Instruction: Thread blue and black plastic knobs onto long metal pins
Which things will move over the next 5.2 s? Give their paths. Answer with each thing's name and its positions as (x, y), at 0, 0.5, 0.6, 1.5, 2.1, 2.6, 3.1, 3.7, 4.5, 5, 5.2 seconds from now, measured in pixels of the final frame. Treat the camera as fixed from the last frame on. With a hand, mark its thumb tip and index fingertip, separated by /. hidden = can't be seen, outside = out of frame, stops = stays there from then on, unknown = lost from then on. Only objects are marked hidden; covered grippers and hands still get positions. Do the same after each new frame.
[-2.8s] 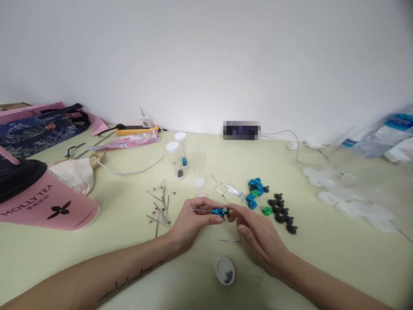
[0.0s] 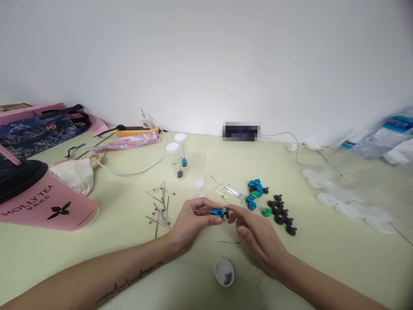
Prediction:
metal pin with blue and black knobs: (218, 212) (219, 212) (219, 212) (220, 216) (222, 223) (222, 223) (222, 225) (222, 223) (223, 220) stops
left hand: (225, 220)/(221, 209) (225, 219)/(222, 210) (225, 219)/(222, 210) (226, 225)/(223, 215) (229, 231)/(224, 222) (229, 233)/(224, 224) (230, 235)/(225, 225) (229, 231)/(224, 221) (231, 229)/(225, 218) stops
right hand: (239, 226)/(226, 208) (240, 226)/(226, 207) (239, 225)/(227, 205) (234, 226)/(226, 214) (232, 228)/(231, 226) (232, 229)/(231, 228) (232, 229)/(233, 234) (235, 227)/(235, 235) (235, 214)/(238, 232) (231, 218)/(233, 228) (231, 220)/(232, 228)

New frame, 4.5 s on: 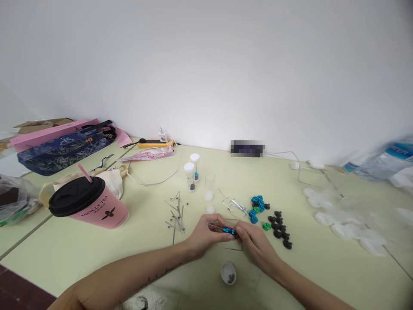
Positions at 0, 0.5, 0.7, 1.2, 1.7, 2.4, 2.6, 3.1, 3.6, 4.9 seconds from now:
right hand: (238, 226)/(240, 242) (235, 230)/(236, 238) (235, 232)/(236, 238) (235, 232)/(242, 246) (236, 232)/(244, 247) (236, 231)/(234, 230) (235, 231)/(234, 233) (240, 228)/(234, 228) stops

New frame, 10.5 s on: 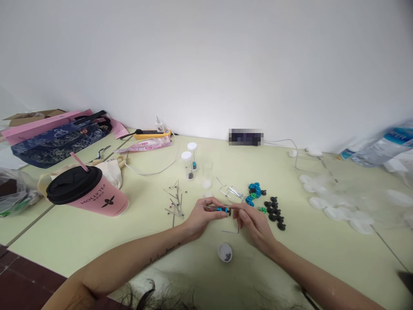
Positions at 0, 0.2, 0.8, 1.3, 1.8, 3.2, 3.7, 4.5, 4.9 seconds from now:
right hand: (241, 211)/(230, 208) (241, 211)/(230, 208) (241, 211)/(230, 208) (241, 211)/(230, 209) (241, 211)/(230, 210) (231, 216)/(227, 211) (235, 213)/(229, 208) stops

